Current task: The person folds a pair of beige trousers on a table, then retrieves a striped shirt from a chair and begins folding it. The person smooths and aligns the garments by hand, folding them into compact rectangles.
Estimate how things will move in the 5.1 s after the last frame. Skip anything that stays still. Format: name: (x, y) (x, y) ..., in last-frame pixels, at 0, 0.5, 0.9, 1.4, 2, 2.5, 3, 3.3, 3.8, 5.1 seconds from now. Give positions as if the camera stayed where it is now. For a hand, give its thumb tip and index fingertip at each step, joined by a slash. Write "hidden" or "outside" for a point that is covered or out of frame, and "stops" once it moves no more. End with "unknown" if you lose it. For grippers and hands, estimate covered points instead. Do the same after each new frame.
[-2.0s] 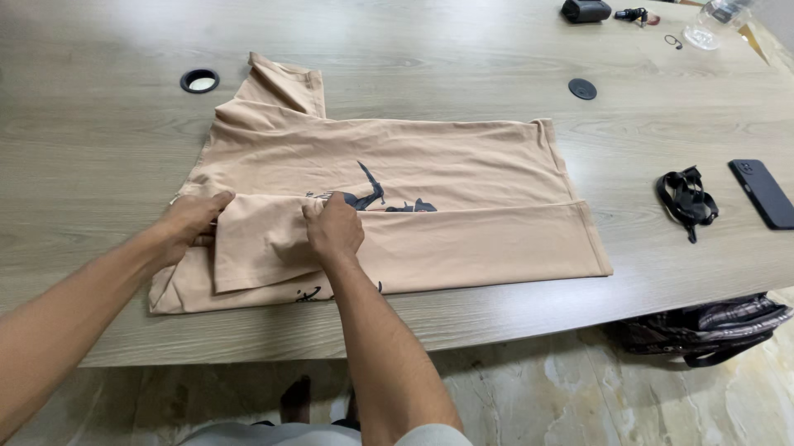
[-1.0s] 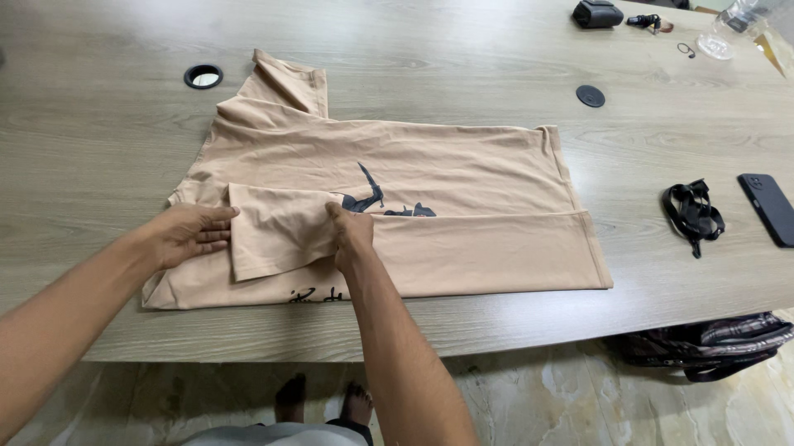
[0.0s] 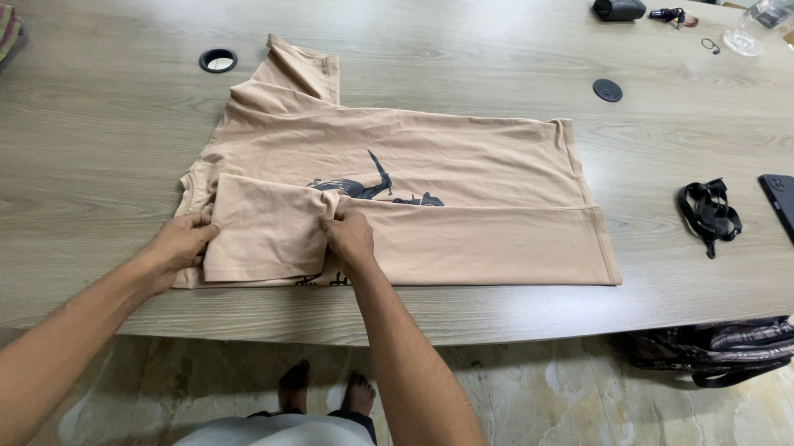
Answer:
beige T-shirt with black print: (388, 201) (387, 195) (388, 200) (388, 194) (390, 197) (387, 197) (391, 198) (372, 196) (383, 199) (368, 218)
left hand: (220, 226)/(223, 229) (226, 181)/(232, 186) (219, 186)/(222, 188) (268, 222)/(255, 184) (281, 249)/(276, 209) (269, 259)/(273, 216) (334, 240)/(339, 201) (373, 256)/(383, 214) (378, 261)/(392, 222) (223, 114)/(199, 106)
right hand: (320, 218)/(324, 225) (334, 186)/(330, 193) (342, 191)/(356, 192) (280, 219)/(307, 181) (315, 224)/(353, 190) (421, 241)/(447, 210) (400, 231)/(429, 200) (401, 235)/(427, 202) (489, 224)/(519, 200) (541, 142)/(558, 140)

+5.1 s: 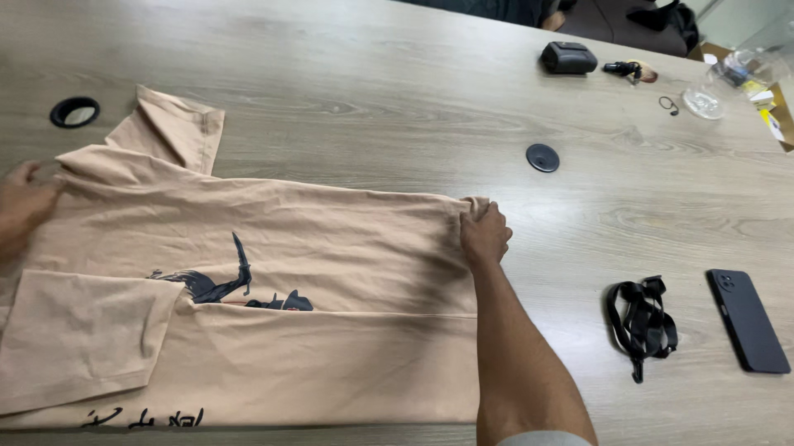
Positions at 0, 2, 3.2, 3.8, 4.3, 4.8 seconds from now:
beige T-shirt with black print: (248, 301) (252, 328) (247, 338) (234, 338) (241, 327) (238, 330)
left hand: (68, 175)/(43, 164) (31, 303)/(28, 284) (158, 356)/(168, 334) outside (40, 179)/(63, 176) (24, 157)/(40, 156)
right hand: (461, 215)/(485, 211) (510, 323)/(511, 308) (517, 372)/(529, 352) (186, 228)/(193, 221) (132, 184)/(129, 172) (154, 180)/(156, 177)

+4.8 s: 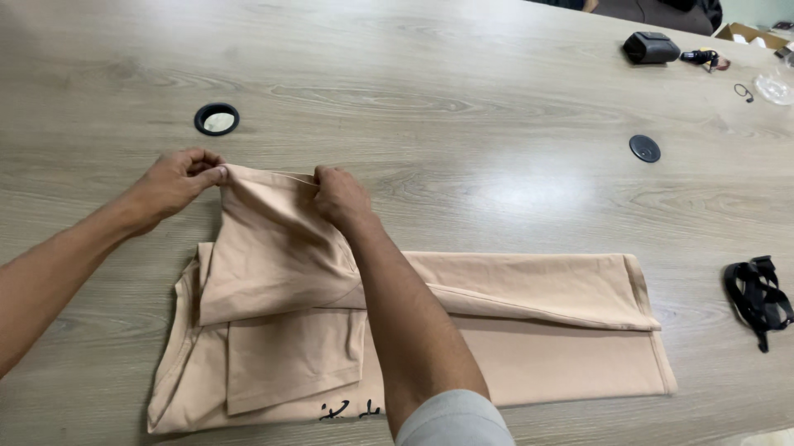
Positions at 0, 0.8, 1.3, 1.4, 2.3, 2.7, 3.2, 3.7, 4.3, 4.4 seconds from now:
beige T-shirt with black print: (416, 325) (455, 379) (461, 377) (451, 371) (422, 348) (424, 333) (430, 328) (418, 322) (428, 327) (428, 326)
left hand: (224, 174)/(227, 171) (196, 290)/(196, 271) outside/(217, 435) outside (301, 376)/(304, 345) (386, 347)/(389, 304) (375, 333)/(377, 316) (375, 284)/(373, 268) (395, 315)/(398, 278) (396, 315)/(400, 277)
right hand: (320, 189)/(317, 186) (342, 304)/(338, 281) outside outside (500, 374)/(483, 373) (645, 331)/(645, 336) (667, 323)/(660, 328) (541, 288)/(541, 263) (524, 301)/(526, 260) (554, 296)/(559, 257)

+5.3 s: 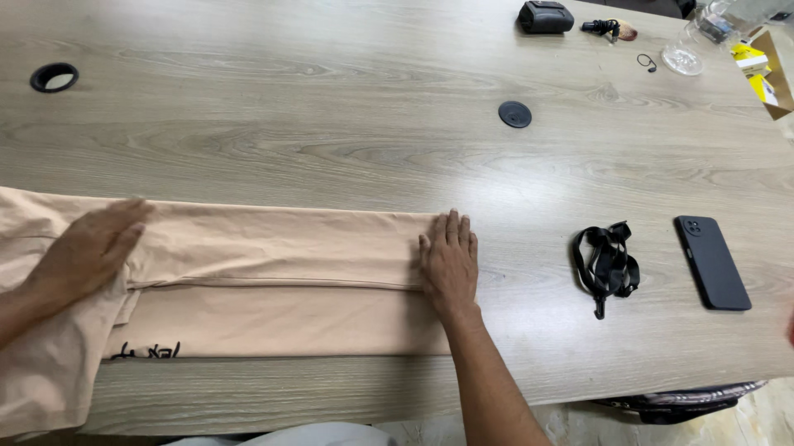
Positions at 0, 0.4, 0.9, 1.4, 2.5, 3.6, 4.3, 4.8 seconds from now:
beige T-shirt with black print: (223, 281) (217, 285) (219, 284) (213, 281) (222, 281) (226, 285) (209, 286) (199, 292)
left hand: (137, 233)/(142, 207) (8, 188)/(0, 197) (15, 195)/(16, 211) (61, 200)/(41, 177) (114, 206)/(93, 176) (295, 277)/(293, 236) (176, 278)/(185, 269) outside
right hand: (420, 236)/(442, 213) (386, 236)/(411, 211) (405, 240)/(437, 214) (365, 226)/(395, 196) (423, 221)/(458, 202) (361, 255)/(373, 221) (314, 284)/(316, 270) (61, 426)/(88, 405)

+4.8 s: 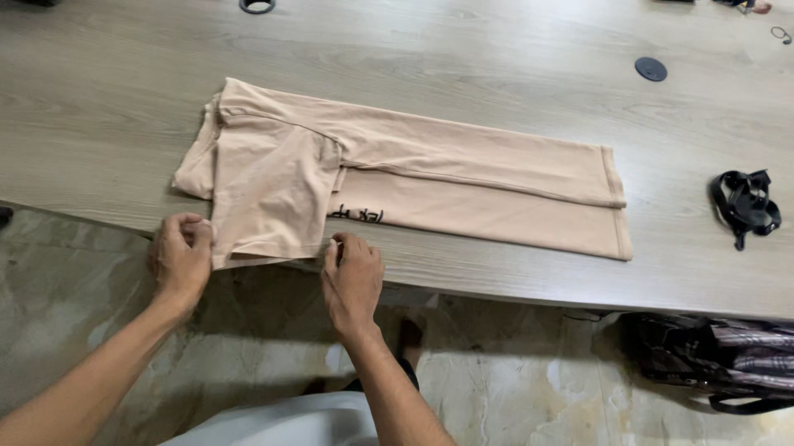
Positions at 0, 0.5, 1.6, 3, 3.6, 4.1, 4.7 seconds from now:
left hand: (209, 222)/(200, 221) (229, 239)/(228, 236) (225, 113)/(229, 122) (278, 155)/(284, 133) (266, 155)/(262, 124) (268, 124)/(259, 92) (269, 125)/(262, 89)
right hand: (328, 242)/(337, 236) (313, 243)/(328, 243) (328, 124)/(332, 130) (286, 155)/(296, 130) (306, 162)/(328, 136) (285, 130)/(308, 109) (288, 131)/(311, 108)

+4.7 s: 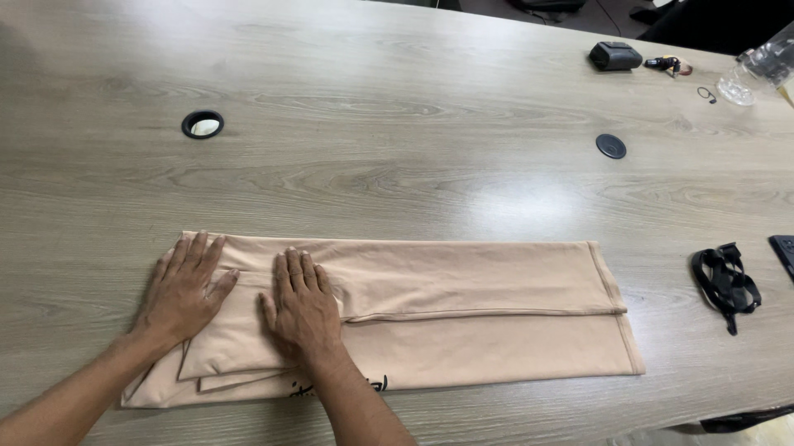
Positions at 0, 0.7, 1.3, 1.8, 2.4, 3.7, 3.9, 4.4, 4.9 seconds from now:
beige T-shirt with black print: (390, 315) (389, 309) (390, 313) (389, 311) (381, 302) (349, 294) (356, 302) (372, 319) (418, 321)
left hand: (233, 278)/(219, 235) (260, 312)/(257, 272) (311, 339)/(306, 293) (312, 356)/(299, 306) (237, 342)/(222, 291) (351, 350)/(357, 304) (354, 351)/(360, 305) outside/(398, 402) outside
right hand: (261, 293)/(282, 253) (273, 313)/(289, 271) (373, 309)/(393, 271) (363, 321)/(381, 275) (273, 349)/(286, 291) (487, 334)/(517, 303) (525, 352)/(554, 324) (577, 368)/(593, 342) (610, 369)/(603, 343)

